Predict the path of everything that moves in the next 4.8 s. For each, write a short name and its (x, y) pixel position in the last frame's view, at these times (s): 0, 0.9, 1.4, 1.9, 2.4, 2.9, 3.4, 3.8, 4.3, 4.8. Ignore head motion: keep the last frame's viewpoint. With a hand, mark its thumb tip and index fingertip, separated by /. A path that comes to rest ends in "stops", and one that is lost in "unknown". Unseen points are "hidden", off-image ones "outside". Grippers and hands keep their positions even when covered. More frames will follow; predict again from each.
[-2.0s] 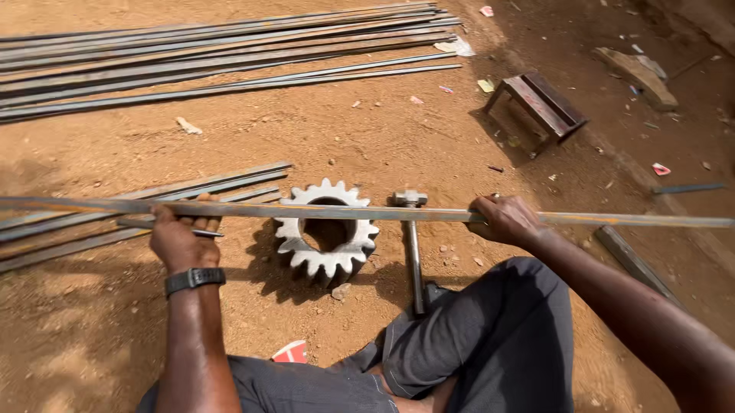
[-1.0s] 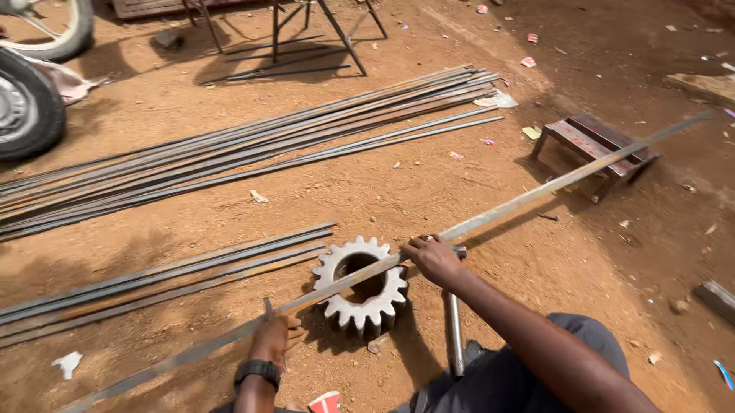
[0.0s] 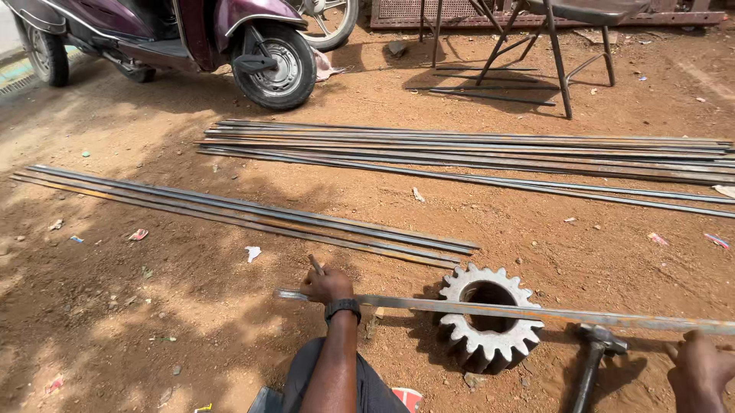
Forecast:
pair of long flat steel bars: (563, 317) (528, 309) (504, 307) (592, 318) (616, 313) (606, 311) (589, 309) (573, 307) (573, 307) (602, 312)
steel punch: (318, 268) (288, 286) (272, 296) (262, 292) (370, 296) (399, 297) (404, 288) (408, 278) (403, 279) (370, 269)
metal-handled hammer: (590, 367) (590, 367) (590, 367) (590, 367) (590, 367) (590, 367) (590, 367) (590, 367) (590, 367) (587, 391)
left hand: (322, 265)/(323, 274) (308, 292)/(306, 301) (274, 293)/(265, 301) (278, 286)/(272, 292) (383, 290)/(387, 296) (409, 294)/(412, 303) (412, 290)/(400, 297) (413, 285)/(405, 292) (411, 286)/(402, 290) (373, 261)/(377, 261)
right hand: (679, 320)/(685, 320) (650, 318)/(653, 322) (635, 305)/(638, 306) (642, 318)/(656, 324) (627, 301)/(623, 306) (639, 305)/(637, 306) (636, 301)/(630, 303) (631, 296)/(631, 297) (629, 293)/(626, 296) (570, 397)/(584, 411)

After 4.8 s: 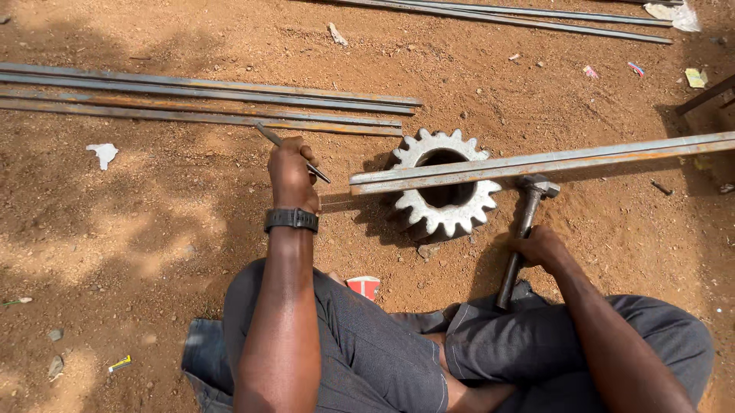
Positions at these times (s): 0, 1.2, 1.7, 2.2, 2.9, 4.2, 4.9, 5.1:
steel punch: (293, 154) (346, 133) (367, 132) (373, 136) (381, 135) (380, 133) (388, 138) (392, 138)
metal-handled hammer: (521, 235) (491, 279) (495, 270) (490, 272) (488, 272) (496, 270) stops
left hand: (296, 142)/(300, 141) (364, 140)/(338, 121) (386, 143)/(365, 133) (393, 147)/(371, 136) (399, 148)/(380, 130) (393, 151)/(380, 139) (405, 154)/(392, 136) (407, 156)/(397, 136)
right hand: (508, 244)/(517, 253) (475, 282)/(485, 276) (479, 279)/(483, 285) (473, 283)/(476, 291) (474, 285)/(483, 292) (486, 274)/(490, 288) stops

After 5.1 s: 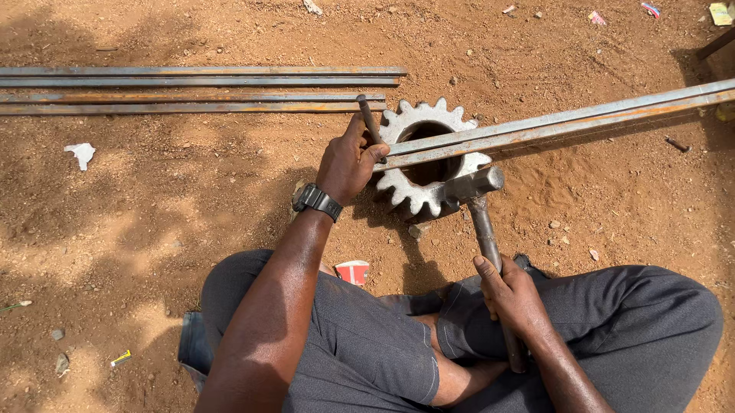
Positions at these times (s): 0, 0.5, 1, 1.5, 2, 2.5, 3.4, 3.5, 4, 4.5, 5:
pair of long flat steel bars: (551, 126) (551, 126) (551, 126) (506, 127) (483, 117) (453, 120) (473, 115) (474, 116) (584, 86) (639, 106) (601, 114)
steel punch: (371, 126) (391, 144) (389, 140) (463, 168) (463, 144) (460, 136) (461, 141) (462, 140) (455, 143) (417, 133) (376, 122)
metal-handled hammer: (490, 255) (655, 214) (495, 226) (498, 254) (500, 228) (498, 215) (499, 219) (501, 219) (503, 242) (524, 256) (524, 253)
left hand: (387, 145)/(376, 123) (375, 157)/(385, 133) (379, 157)/(386, 131) (442, 154)/(443, 150) (440, 135)/(437, 131) (439, 129)/(434, 127) (440, 131)/(437, 126) (442, 128)/(437, 123) (427, 138)/(437, 116) (395, 169)/(386, 145) (378, 149)/(371, 132)
right hand: (482, 261)/(485, 276) (606, 271)/(579, 247) (481, 233)/(491, 255) (487, 244)/(490, 262) (488, 237)/(490, 255) (489, 235)/(491, 250) (489, 233)/(492, 253) (488, 232)/(491, 253) (490, 234)/(492, 255) (521, 237)/(513, 262) (522, 237)/(514, 262)

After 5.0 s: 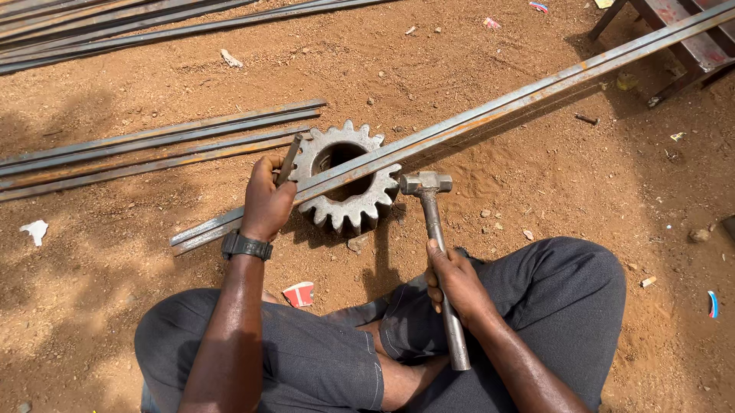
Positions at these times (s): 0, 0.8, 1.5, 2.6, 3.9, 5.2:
pair of long flat steel bars: (471, 120) (471, 120) (471, 120) (471, 120) (471, 120) (514, 98)
steel punch: (288, 161) (348, 117) (355, 116) (364, 121) (381, 142) (475, 90)
metal-handled hammer: (439, 258) (438, 258) (434, 261) (473, 220) (506, 182) (506, 225)
left hand: (295, 185)/(287, 171) (366, 133)/(360, 126) (371, 133)/(362, 134) (380, 140)/(371, 138) (383, 158)/(380, 141) (470, 129)/(457, 103)
right hand: (433, 244)/(433, 268) (431, 246)/(431, 269) (426, 250)/(427, 273) (467, 220)/(469, 236) (493, 221)/(490, 212) (499, 208)/(501, 211)

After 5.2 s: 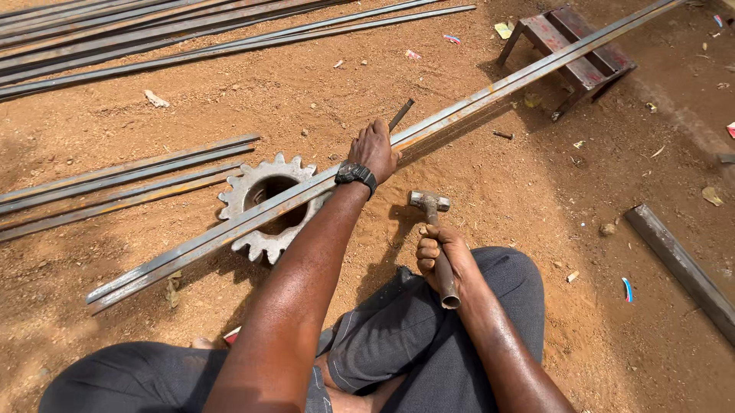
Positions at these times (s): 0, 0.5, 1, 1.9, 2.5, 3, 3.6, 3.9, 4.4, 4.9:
pair of long flat steel bars: (425, 127) (390, 143) (306, 186) (299, 176) stops
steel punch: (396, 119) (363, 131) (243, 186) (280, 140) (280, 145) (311, 162) (297, 147) (297, 148) (299, 148) (311, 158)
metal-handled hammer: (438, 244) (445, 244) (439, 244) (436, 247) (436, 248) (413, 211) (382, 226) (407, 254) (404, 252) (402, 220)
left hand: (396, 155)/(381, 132) (371, 167)/(352, 147) (268, 222)/(243, 203) (299, 157)/(295, 156) (299, 160)/(296, 158) (315, 175)/(309, 159) (309, 165)/(305, 164) (315, 166)/(307, 169) (315, 167)/(307, 169) (318, 175)/(316, 168)
right hand: (430, 228)/(432, 231) (435, 226)/(439, 231) (432, 231)/(431, 226) (428, 232)/(429, 232) (428, 234)/(428, 235) (406, 248)/(408, 249) (372, 237)/(384, 252) (400, 252)/(401, 266) stops

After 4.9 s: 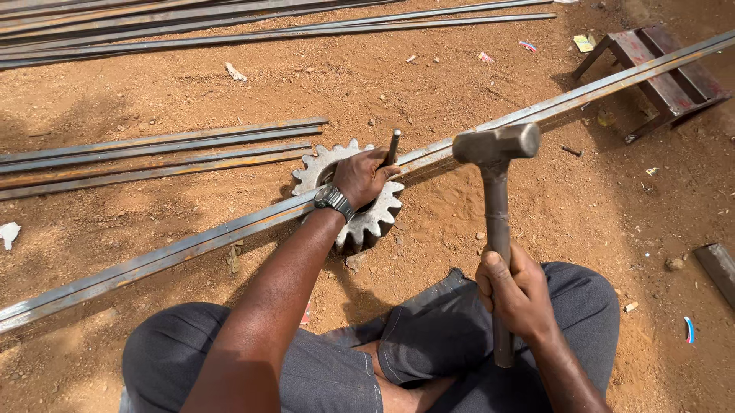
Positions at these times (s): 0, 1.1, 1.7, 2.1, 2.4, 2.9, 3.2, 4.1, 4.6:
pair of long flat steel bars: (408, 162) (426, 159) (468, 142) (405, 172) (386, 179) (393, 171) stops
steel punch: (392, 150) (398, 119) (461, 127) (364, 163) (321, 177) (306, 157) (357, 127) (361, 134) (374, 131)
metal-handled hammer: (497, 224) (500, 250) (501, 249) (500, 248) (497, 247) stops
left hand: (397, 168)/(394, 161) (398, 143)/(395, 134) (451, 160)/(442, 131) (366, 195)/(351, 176) (330, 214)/(311, 190) (321, 185)/(319, 166) (375, 148)/(368, 141) (378, 149)/(373, 147) (387, 147)/(381, 150)
right hand: (492, 251)/(486, 264) (494, 235)/(495, 239) (492, 238)/(494, 241) (490, 239)/(488, 236) (488, 240)/(483, 231) (487, 241)/(482, 234) stops

